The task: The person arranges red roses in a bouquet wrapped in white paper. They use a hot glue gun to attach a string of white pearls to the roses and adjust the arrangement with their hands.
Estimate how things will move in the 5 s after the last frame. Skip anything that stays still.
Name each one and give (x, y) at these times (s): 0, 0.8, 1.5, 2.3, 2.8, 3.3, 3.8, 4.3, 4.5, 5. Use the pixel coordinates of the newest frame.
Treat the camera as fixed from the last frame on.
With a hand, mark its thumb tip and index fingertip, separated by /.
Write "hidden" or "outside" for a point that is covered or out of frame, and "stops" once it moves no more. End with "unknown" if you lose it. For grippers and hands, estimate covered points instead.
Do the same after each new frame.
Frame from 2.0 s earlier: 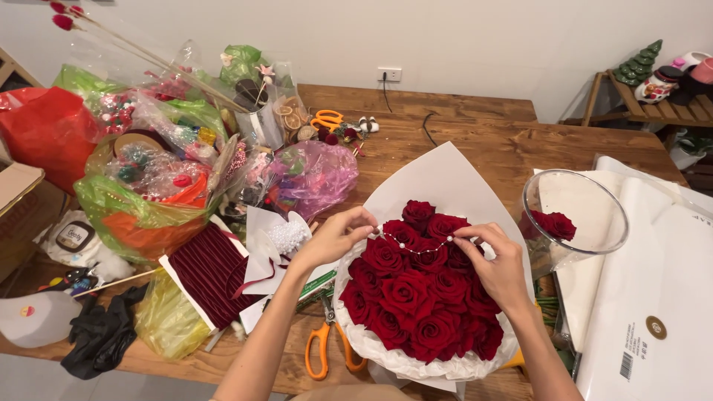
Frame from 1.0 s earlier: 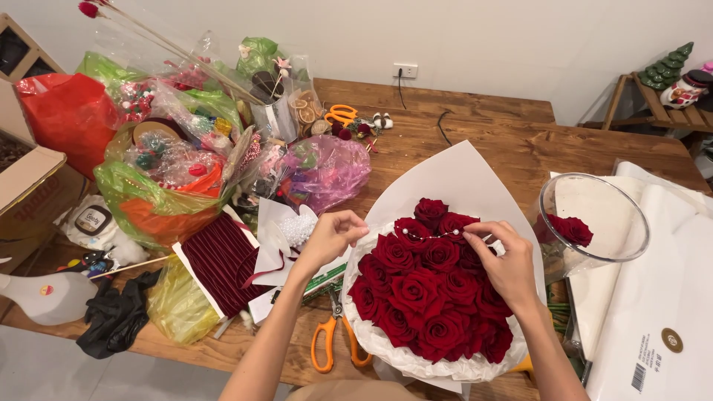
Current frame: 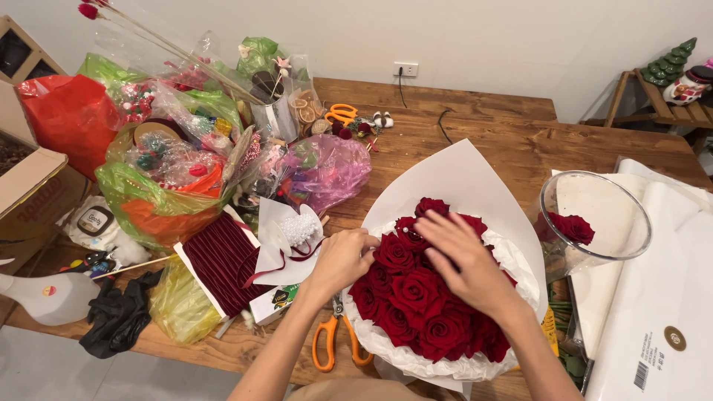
string of white pearls: (405, 232) (399, 261) (416, 259) (425, 293) (424, 272) (436, 272) stops
white spool of pearl string: (299, 227) (299, 227) (299, 227) (299, 227) (299, 227) (299, 227) (299, 227) (317, 234) (305, 218) (163, 210)
left hand: (372, 253)/(379, 255) (399, 294)/(398, 274) (412, 296)/(415, 294) (425, 267)/(414, 272) (357, 287)/(357, 282) (320, 347)/(313, 350) (332, 376)/(339, 370) (324, 237)/(328, 218) (322, 227)/(313, 209) (160, 182)/(164, 169)
right hand: (430, 249)/(413, 226) (410, 259)/(399, 227) (429, 249)/(415, 225) (424, 319)/(447, 273) (443, 306)/(461, 265) (474, 290)/(484, 255) (479, 282)/(498, 247) (481, 283)/(498, 247) (482, 283)/(497, 247) (473, 289)/(487, 251)

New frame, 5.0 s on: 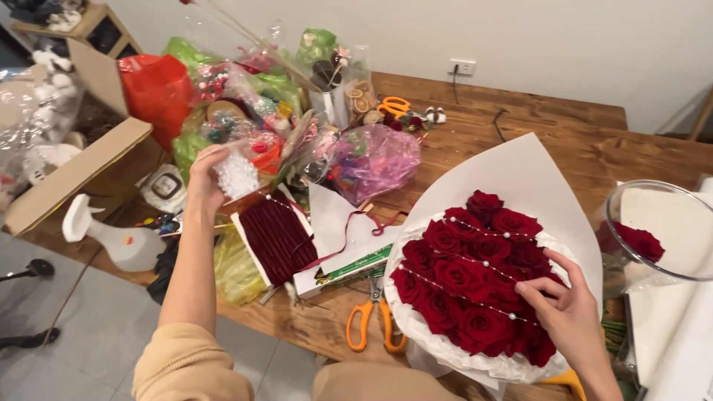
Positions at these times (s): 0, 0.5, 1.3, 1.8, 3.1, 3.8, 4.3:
string of white pearls: (486, 265) (494, 272) (498, 265) (494, 256) (524, 266) (531, 266) (531, 268)
white spool of pearl string: (236, 175) (195, 169) hidden hidden (358, 224) stops
left hand: (230, 153)/(234, 141) (175, 152)/(206, 152) (342, 224)/(343, 198) (429, 217)/(437, 215) (485, 262)/(495, 268) (511, 275)/(519, 278) (504, 278)/(513, 284)
right hand: (521, 286)/(540, 250) (528, 287)/(553, 253) (547, 298)/(547, 257) (532, 287)/(528, 290) (573, 290)/(571, 291) (569, 284)/(569, 279) (564, 306)/(556, 301)

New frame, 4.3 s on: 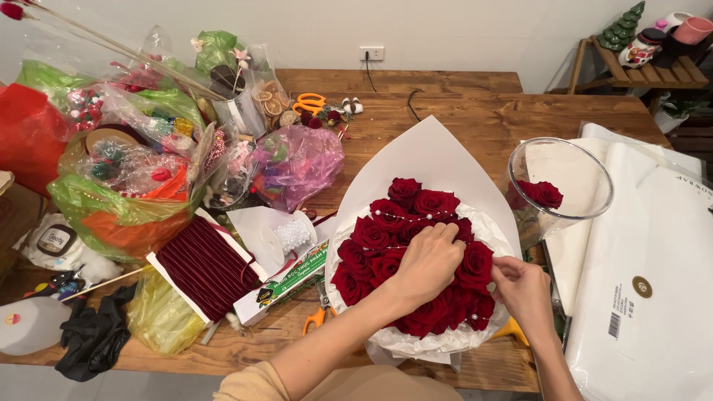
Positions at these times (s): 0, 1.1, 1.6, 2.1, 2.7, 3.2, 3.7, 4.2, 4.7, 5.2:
string of white pearls: (460, 242) (430, 253) (424, 310) (418, 297) (410, 296) (389, 280) (389, 267) (407, 288) (412, 289) (403, 292)
left hand: (438, 258)/(446, 262) (440, 349)/(458, 333) (375, 324)/(374, 324) (364, 302)/(367, 304) (353, 306)/(355, 305) (336, 282)/(337, 282) (335, 260)/(339, 258) (317, 262)/(334, 270) (330, 270)/(339, 260) (333, 268)/(338, 265)
right hand: (494, 270)/(487, 267) (486, 290)/(488, 283) (486, 291)/(486, 289) (486, 289)/(487, 276) (477, 292)/(484, 283) (355, 300)/(352, 288) (349, 287)/(342, 280) (333, 296)/(325, 288) (345, 295)/(333, 272) (333, 299)/(327, 286)

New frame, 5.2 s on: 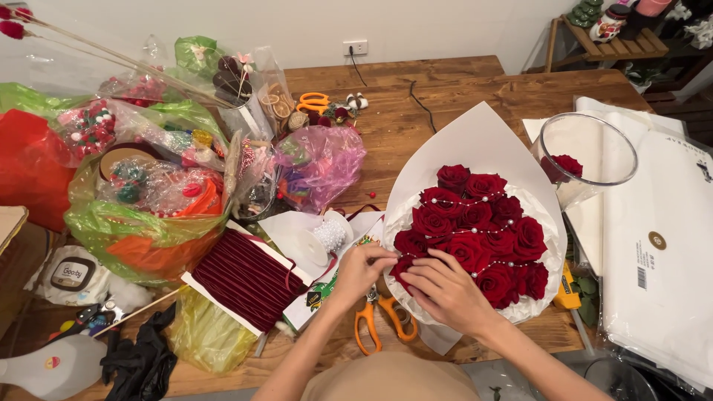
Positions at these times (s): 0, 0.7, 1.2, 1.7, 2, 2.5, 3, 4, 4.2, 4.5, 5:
left hand: (397, 259)/(399, 257) (384, 246)/(393, 251) (393, 263)/(396, 260) (385, 274)/(390, 268) (391, 263)/(393, 264) (385, 283)/(393, 278) (397, 318)/(407, 313) (351, 287)/(374, 280) (350, 278)/(365, 269) (320, 216)/(324, 220) (302, 164)/(299, 176)
right hand: (410, 289)/(404, 277) (406, 297)/(397, 287) (400, 280)/(397, 269) (405, 274)/(401, 261) (406, 273)/(397, 256) (405, 268)/(398, 252) (397, 276)/(393, 255) (388, 318)/(372, 324) (388, 314)/(372, 325) (392, 312)/(375, 322) (393, 308)/(378, 320)

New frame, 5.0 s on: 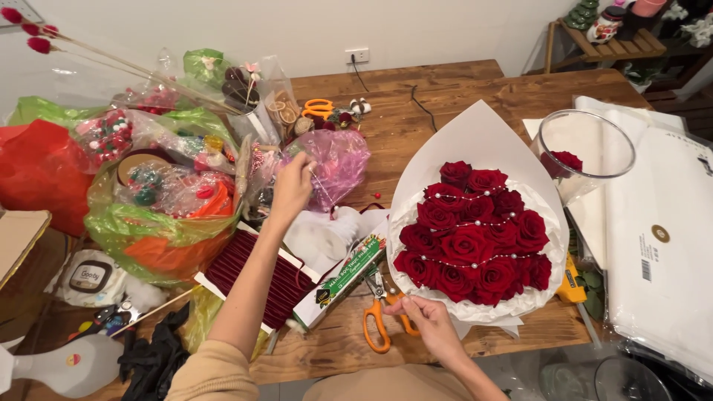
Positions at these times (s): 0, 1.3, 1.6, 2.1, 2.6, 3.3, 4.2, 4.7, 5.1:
string of white pearls: (474, 265) (478, 264) (483, 285) (486, 292) (494, 235) (520, 211) (507, 216) (500, 219) (495, 223)
left hand: (312, 164)/(309, 175) (314, 226)/(309, 228) (332, 261)/(331, 254) (469, 367)/(501, 374) (464, 207)/(463, 203) (487, 178)/(483, 179) (508, 162)/(504, 162) (499, 162)/(494, 164) (486, 160)/(485, 163)
right hand: (402, 299)/(388, 311) (440, 317)/(425, 326) (461, 314)/(446, 322) (440, 316)/(423, 317) (419, 321)/(406, 323) (565, 193)/(548, 190) (516, 176)/(511, 168) (515, 169)/(510, 170) (511, 181)/(506, 176)

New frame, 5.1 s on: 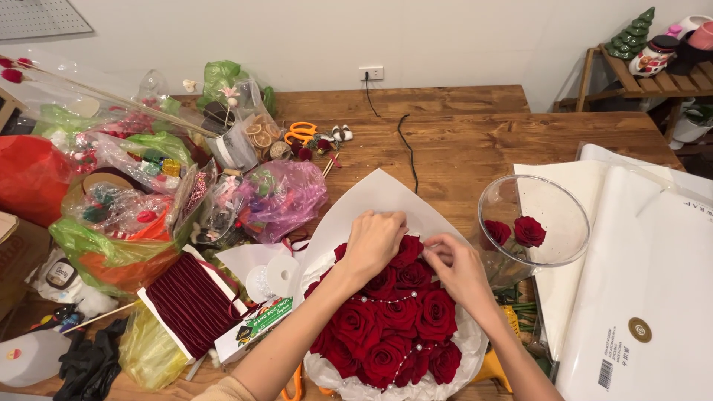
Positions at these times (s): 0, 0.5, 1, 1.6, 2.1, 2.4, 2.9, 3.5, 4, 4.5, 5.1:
string of white pearls: (399, 300) (396, 301) (388, 302) (385, 303) (380, 302) (379, 299) (378, 302) (378, 306) (371, 308) (351, 323) (357, 283)
left hand: (402, 228)/(401, 230) (385, 233)/(387, 232) (362, 247)/(367, 245) (344, 257)/(348, 254) (334, 244)/(339, 238) (333, 248)/(341, 243) (333, 250)/(345, 245) (331, 257)/(339, 241) (320, 268)/(326, 249) (321, 269)/(328, 251) (328, 262)/(333, 251)
right hand: (427, 255)/(424, 247) (423, 246)/(417, 238) (405, 239)/(392, 234) (385, 234)/(378, 232) (380, 240)/(375, 238) (379, 237)/(376, 235) (377, 244)/(373, 240) (382, 237)/(379, 234) (381, 319)/(387, 315) (352, 328)/(355, 331) (386, 293)/(383, 292)

